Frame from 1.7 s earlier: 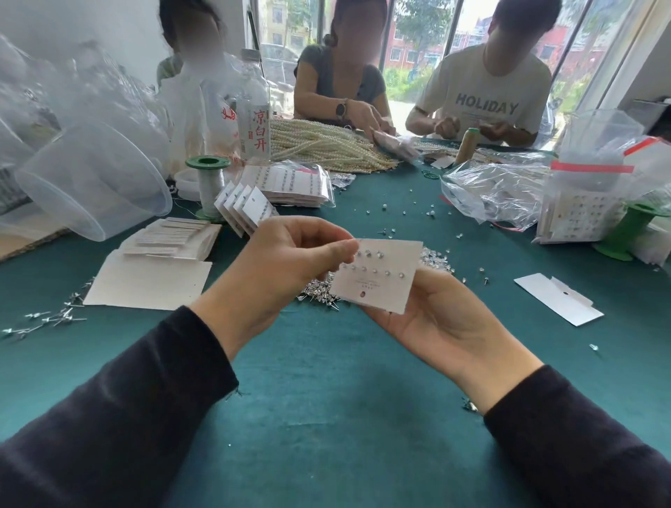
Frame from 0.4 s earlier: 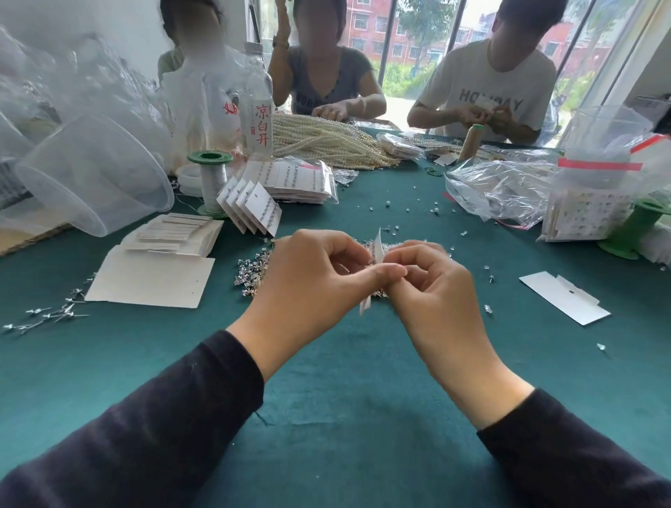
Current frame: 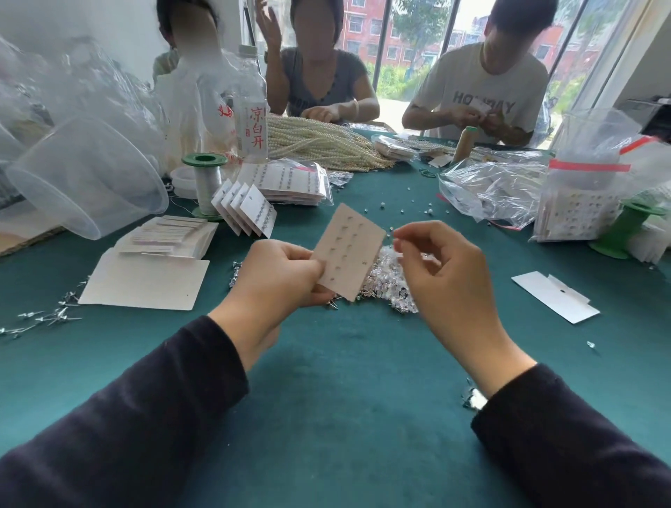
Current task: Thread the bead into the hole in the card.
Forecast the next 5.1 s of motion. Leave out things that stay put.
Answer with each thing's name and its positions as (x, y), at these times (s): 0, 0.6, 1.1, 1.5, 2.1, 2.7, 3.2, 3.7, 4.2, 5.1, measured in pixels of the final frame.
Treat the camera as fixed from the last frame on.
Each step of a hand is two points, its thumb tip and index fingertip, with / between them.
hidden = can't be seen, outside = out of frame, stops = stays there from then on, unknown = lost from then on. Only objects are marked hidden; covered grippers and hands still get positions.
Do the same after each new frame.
white earring display card: (347, 251) (341, 256) (346, 267) (349, 274) (363, 288) (359, 282) (358, 278) (354, 278) stops
left hand: (320, 264)/(336, 269) (316, 263)/(320, 260) (320, 276)/(323, 276) (323, 281)/(323, 280) (341, 300)/(343, 301) (344, 300)/(348, 303) (347, 297)/(351, 301) (335, 298)/(348, 312) (334, 296)/(350, 308) (341, 294)/(352, 309)
right hand: (400, 245)/(389, 234) (402, 277)/(396, 275) (403, 255)/(412, 259) (417, 254)/(410, 255) (409, 263)/(401, 258) (359, 289)/(353, 291) (359, 291)/(353, 294) (355, 298)/(347, 305) (351, 293)/(351, 297) (356, 295)/(346, 302)

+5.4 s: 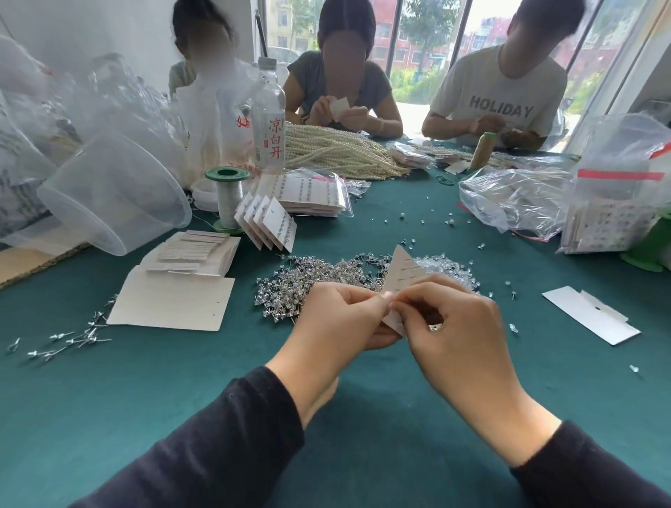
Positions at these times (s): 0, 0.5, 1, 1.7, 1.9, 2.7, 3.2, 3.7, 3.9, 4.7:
white earring display card: (399, 277) (407, 278) (433, 283) (429, 281) (431, 283) (416, 315) (411, 323) (416, 307) (410, 293) (370, 284)
left hand: (392, 301)/(409, 321) (396, 290)/(406, 314) (272, 261)/(276, 257) (289, 258)/(286, 262) (307, 250)/(309, 255) (403, 290)/(410, 277) (407, 289)/(408, 279) (406, 289)/(400, 306) (375, 290)/(369, 294) (339, 277)/(339, 289)
right hand: (398, 305)/(389, 308) (398, 302)/(390, 307) (433, 263)/(436, 270) (434, 264)/(434, 270) (446, 267)/(444, 262) (415, 288)/(383, 276) (405, 289)/(375, 283) (397, 288)/(395, 269) (448, 252)/(438, 229) (446, 287)/(444, 289)

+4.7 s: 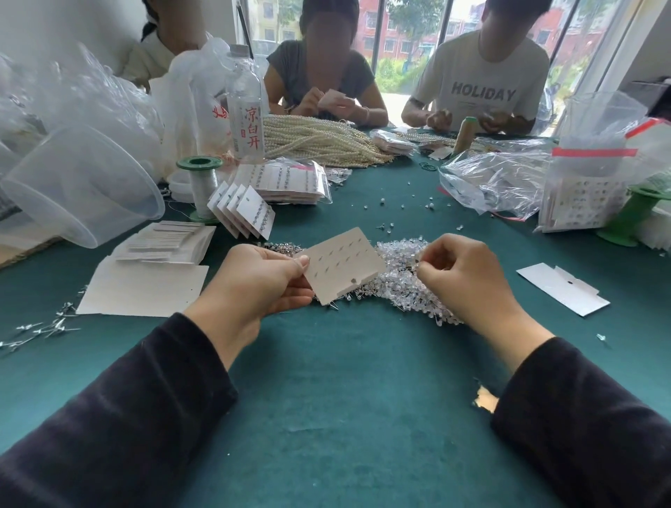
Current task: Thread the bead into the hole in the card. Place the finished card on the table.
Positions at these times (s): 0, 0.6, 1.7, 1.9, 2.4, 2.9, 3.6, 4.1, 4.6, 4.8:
white earring display card: (342, 265) (379, 300) (369, 321) (368, 321) (374, 320) (368, 321) (378, 280) (372, 253) (360, 270) (268, 200)
left hand: (311, 260)/(311, 271) (347, 287)/(345, 299) (358, 294)/(359, 312) (355, 291)/(359, 315) (353, 288)/(360, 309) (354, 291)/(359, 313) (349, 262)/(357, 277) (316, 255)/(318, 277) (317, 252)/(316, 250) (262, 198)/(255, 197)
right hand: (419, 266)/(417, 268) (424, 245)/(431, 240) (359, 300)/(362, 307) (357, 298)/(363, 312) (360, 295)/(355, 297) (362, 297)/(358, 304) (376, 253)/(367, 250) (408, 237)/(406, 250) (402, 247)/(397, 256) (384, 263)/(390, 284)

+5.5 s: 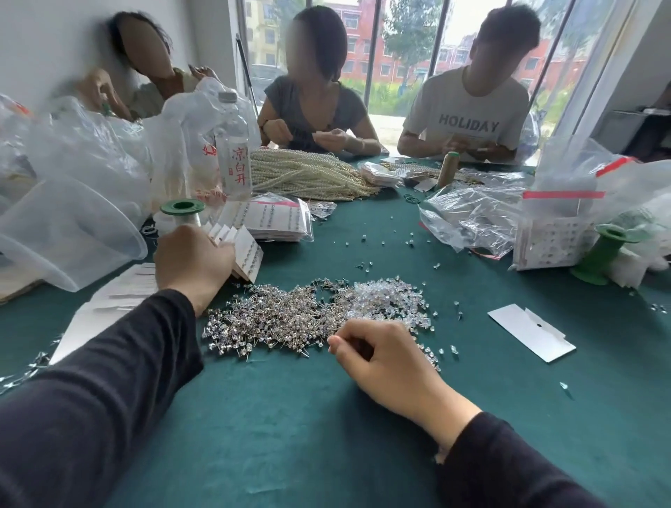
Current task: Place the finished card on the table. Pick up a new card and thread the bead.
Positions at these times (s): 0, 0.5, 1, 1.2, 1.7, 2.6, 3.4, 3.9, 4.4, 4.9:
white earring display card: (86, 329) (86, 329) (89, 350) (78, 337) (356, 306) (368, 312) (362, 317) (367, 311) (350, 271) (320, 280)
left hand: (226, 239)/(216, 259) (163, 324)/(122, 326) (203, 331)/(155, 349) (157, 323)/(146, 329) (331, 276)/(327, 275) (313, 286)/(303, 305) (316, 306)/(309, 311) (323, 310)/(321, 296) (309, 286)/(311, 294) (328, 303)/(334, 309)
right hand: (328, 337)/(336, 353) (329, 341)/(333, 355) (333, 341)/(340, 360) (334, 341)/(341, 357) (388, 287)/(392, 288) (397, 280)/(400, 283) (386, 281)/(386, 283) (391, 276)/(394, 278) (391, 270)/(384, 277) (375, 315)/(373, 317)

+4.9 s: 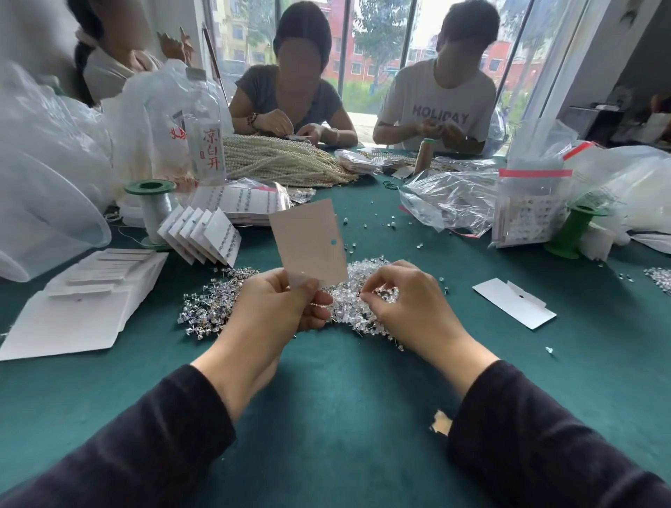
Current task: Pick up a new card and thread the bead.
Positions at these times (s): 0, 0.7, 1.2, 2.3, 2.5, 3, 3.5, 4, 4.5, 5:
white earring display card: (308, 244) (314, 267) (321, 269) (331, 273) (328, 273) (329, 274) (343, 241) (377, 266) (359, 291) (344, 310)
small rhinestone stud: hidden hidden hidden hidden hidden hidden hidden hidden (373, 258) (355, 269)
left hand: (315, 280)/(321, 285) (323, 295)/(326, 296) (326, 304)/(341, 304) (331, 308)/(349, 314) (329, 310)/(347, 313) (335, 311)/(344, 322) (341, 260)/(336, 296) (297, 289)/(297, 288) (299, 263)/(304, 270) (342, 279)/(354, 275)
right hand: (363, 293)/(361, 294) (378, 280)/(373, 280) (338, 300)/(333, 302) (339, 304)/(334, 307) (338, 307)/(333, 312) (337, 311)/(333, 314) (360, 278)/(355, 283) (385, 253)/(384, 250) (374, 263)/(359, 251) (354, 277)/(332, 263)

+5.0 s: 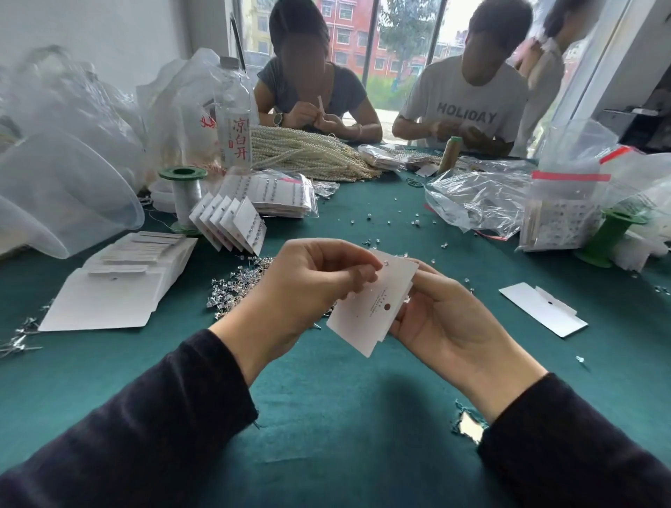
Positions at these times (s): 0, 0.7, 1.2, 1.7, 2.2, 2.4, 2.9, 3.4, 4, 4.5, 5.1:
white earring display card: (373, 304) (382, 290) (342, 287) (364, 314) (359, 317) (360, 317) (359, 320) (359, 325) (358, 327) (376, 298) (422, 273)
left hand: (373, 273)/(387, 269) (409, 314)/(381, 282) (336, 271)/(351, 279) (360, 295)/(367, 296) (360, 297)/(365, 301) (359, 298)/(367, 302) (358, 299)/(365, 304) (355, 302)/(364, 305) (360, 303)/(361, 300) (361, 261)/(378, 287) (326, 273)/(323, 275)
right hand: (386, 272)/(361, 256) (382, 281)/(374, 268) (399, 299)/(393, 290) (397, 283)/(393, 287) (394, 276)/(394, 274) (379, 280)/(377, 283) (365, 295)/(363, 297) (365, 303)/(364, 306) (365, 301)/(361, 304) (382, 280)/(377, 283) (408, 268)/(412, 259)

